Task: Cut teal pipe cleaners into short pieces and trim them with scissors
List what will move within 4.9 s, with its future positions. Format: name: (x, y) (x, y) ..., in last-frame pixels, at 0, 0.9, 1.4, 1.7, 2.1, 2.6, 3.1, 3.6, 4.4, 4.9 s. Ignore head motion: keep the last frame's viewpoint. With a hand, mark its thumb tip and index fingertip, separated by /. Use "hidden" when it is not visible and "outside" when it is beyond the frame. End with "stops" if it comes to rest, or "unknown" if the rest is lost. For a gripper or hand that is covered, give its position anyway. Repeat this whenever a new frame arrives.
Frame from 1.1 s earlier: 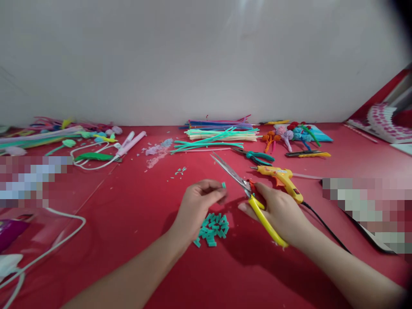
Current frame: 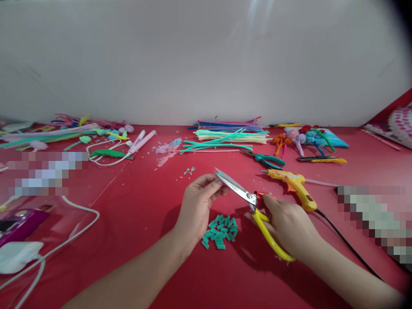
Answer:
yellow-handled scissors: (251, 199) (255, 193) (266, 200) (259, 205) (258, 203) (255, 197) (252, 199) (252, 200) (253, 188) (268, 191)
short teal pipe cleaner piece: (220, 174) (232, 183) (251, 207) (250, 211) (251, 209) (224, 179) (222, 176) (220, 176) (225, 179) (252, 205)
left hand: (221, 182)/(224, 183) (232, 188)/(235, 190) (251, 210)/(254, 216) (246, 216)/(251, 218) (246, 214)/(252, 215) (227, 186)/(227, 184) (223, 184)/(226, 184) (223, 183)/(225, 183) (227, 185)/(229, 185) (254, 207)/(255, 211)
right hand: (255, 214)/(267, 214) (256, 204)/(262, 207) (258, 209)/(257, 211) (258, 215)/(265, 218) (257, 213)/(265, 216) (257, 213)/(271, 212) (253, 214)/(266, 213) (253, 214)/(268, 214) (255, 204)/(267, 204) (259, 205)/(259, 209)

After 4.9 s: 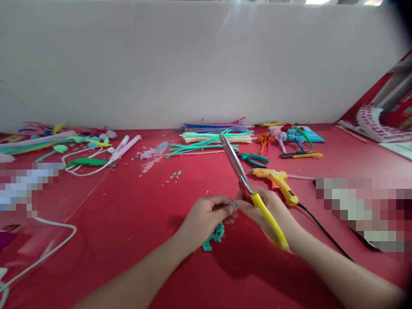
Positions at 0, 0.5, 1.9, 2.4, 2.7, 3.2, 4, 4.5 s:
yellow-handled scissors: (250, 190) (245, 195) (237, 199) (242, 191) (244, 194) (245, 195) (250, 181) (241, 189)
short teal pipe cleaner piece: (235, 205) (234, 208) (202, 177) (213, 186) (232, 204) (233, 206) hidden hidden
left hand: (236, 207)/(237, 210) (234, 211)/(235, 212) (205, 185)/(208, 185) (214, 191)/(216, 191) (229, 208)/(233, 210) (227, 209)/(231, 213) (230, 199)/(235, 201) (195, 174)/(199, 174)
right hand: (242, 205)/(242, 209) (239, 209)/(245, 211) (238, 214)/(253, 213) (241, 200)/(251, 204) (238, 206)/(241, 208) (241, 208)/(243, 211) (256, 193)/(262, 193) (246, 203)/(254, 193)

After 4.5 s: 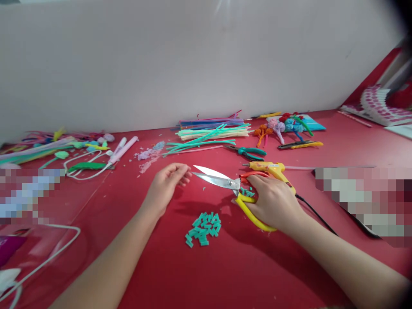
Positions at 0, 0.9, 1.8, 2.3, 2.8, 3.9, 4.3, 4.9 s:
yellow-handled scissors: (236, 185) (241, 182) (240, 182) (225, 210) (231, 203) (236, 192) stops
short teal pipe cleaner piece: hidden hidden (205, 211) hidden hidden (198, 176) stops
left hand: (187, 172)/(193, 172) (203, 206)/(207, 206) (200, 214)/(203, 215) (220, 217)/(218, 219) (228, 214)/(229, 214) (200, 182)/(201, 182) stops
right hand: (240, 198)/(249, 187) (247, 194)/(257, 189) (246, 194)/(254, 190) (234, 223)/(240, 220) (237, 215)/(244, 215) (240, 205)/(250, 201) stops

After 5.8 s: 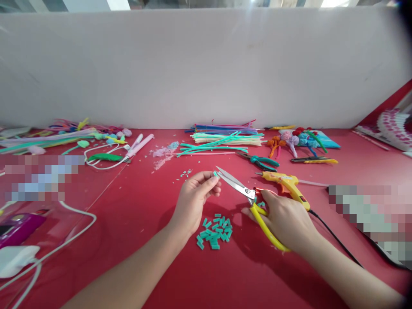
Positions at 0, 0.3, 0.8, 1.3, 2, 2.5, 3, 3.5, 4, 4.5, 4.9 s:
yellow-handled scissors: (251, 195) (254, 190) (263, 198) (260, 199) (248, 199) (247, 199) (248, 200) (253, 190) (259, 201) (254, 197) (249, 198)
short teal pipe cleaner piece: (216, 174) (219, 177) (246, 204) (244, 203) (216, 176) (215, 176) (215, 175) (224, 183) (247, 211) (242, 203) (215, 176)
left hand: (216, 179)/(219, 179) (220, 182)/(223, 183) (245, 207)/(247, 216) (246, 206)/(245, 209) (216, 184)/(219, 183) (216, 182)/(219, 182) (216, 182)/(219, 181) (224, 186)/(227, 188) (246, 211)/(248, 218) (242, 204)/(243, 206) (218, 182)/(220, 180)
right hand: (254, 207)/(267, 208) (256, 205)/(266, 204) (252, 206)/(254, 210) (252, 207)/(259, 209) (250, 212)/(261, 207) (250, 212)/(261, 210) (250, 213)/(262, 211) (256, 202)/(264, 203) (254, 211)/(255, 215) (253, 209)/(264, 212) (251, 213)/(261, 211)

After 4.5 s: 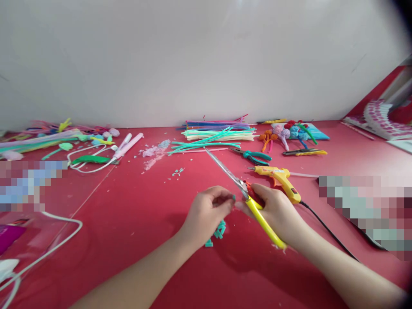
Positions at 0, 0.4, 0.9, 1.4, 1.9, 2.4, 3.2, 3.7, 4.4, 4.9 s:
short teal pipe cleaner piece: (233, 200) (205, 174) (205, 172) (205, 173) (214, 179) (238, 205) (207, 177) (203, 173) (205, 174) (231, 201)
left hand: (233, 201)/(234, 203) (208, 180)/(210, 178) (206, 180)/(210, 179) (207, 180)/(210, 177) (215, 185)/(218, 185) (237, 208)/(240, 213) (211, 183)/(212, 184) (204, 181)/(206, 179) (205, 180)/(207, 179) (230, 202)/(233, 207)
right hand: (245, 205)/(256, 208) (244, 209)/(254, 206) (244, 209)/(255, 207) (244, 210)/(255, 207) (247, 200)/(255, 201) (245, 207)/(246, 208) (245, 209)/(254, 204) stops

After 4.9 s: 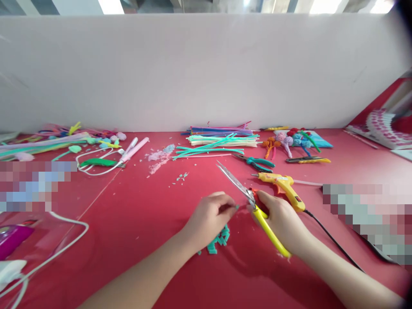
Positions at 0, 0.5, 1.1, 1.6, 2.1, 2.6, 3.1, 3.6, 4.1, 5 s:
yellow-handled scissors: (251, 199) (252, 203) (255, 189) (253, 191) (252, 192) (251, 204) (251, 206) (246, 200) (244, 202) (248, 195)
short teal pipe cleaner piece: (236, 207) (247, 212) hidden hidden hidden hidden hidden hidden hidden hidden
short teal pipe cleaner piece: hidden hidden hidden hidden (217, 218) (244, 216) (245, 215) (217, 183) (211, 180) (214, 181)
left hand: (235, 208)/(238, 213) (242, 214)/(247, 217) (215, 191)/(214, 196) (193, 174)/(192, 170) (213, 215)/(213, 217) (238, 217)/(239, 219) (242, 220)/(243, 223) (220, 190)/(220, 188) (213, 186)/(215, 185) (214, 187)/(215, 185)
right hand: (255, 210)/(258, 212) (256, 209)/(262, 214) (263, 198)/(268, 203) (260, 201)/(268, 205) (258, 202)/(265, 204) (251, 216)/(257, 221) (253, 218)/(260, 222) (248, 216)/(260, 214) (246, 215)/(257, 214) (250, 209)/(262, 211)

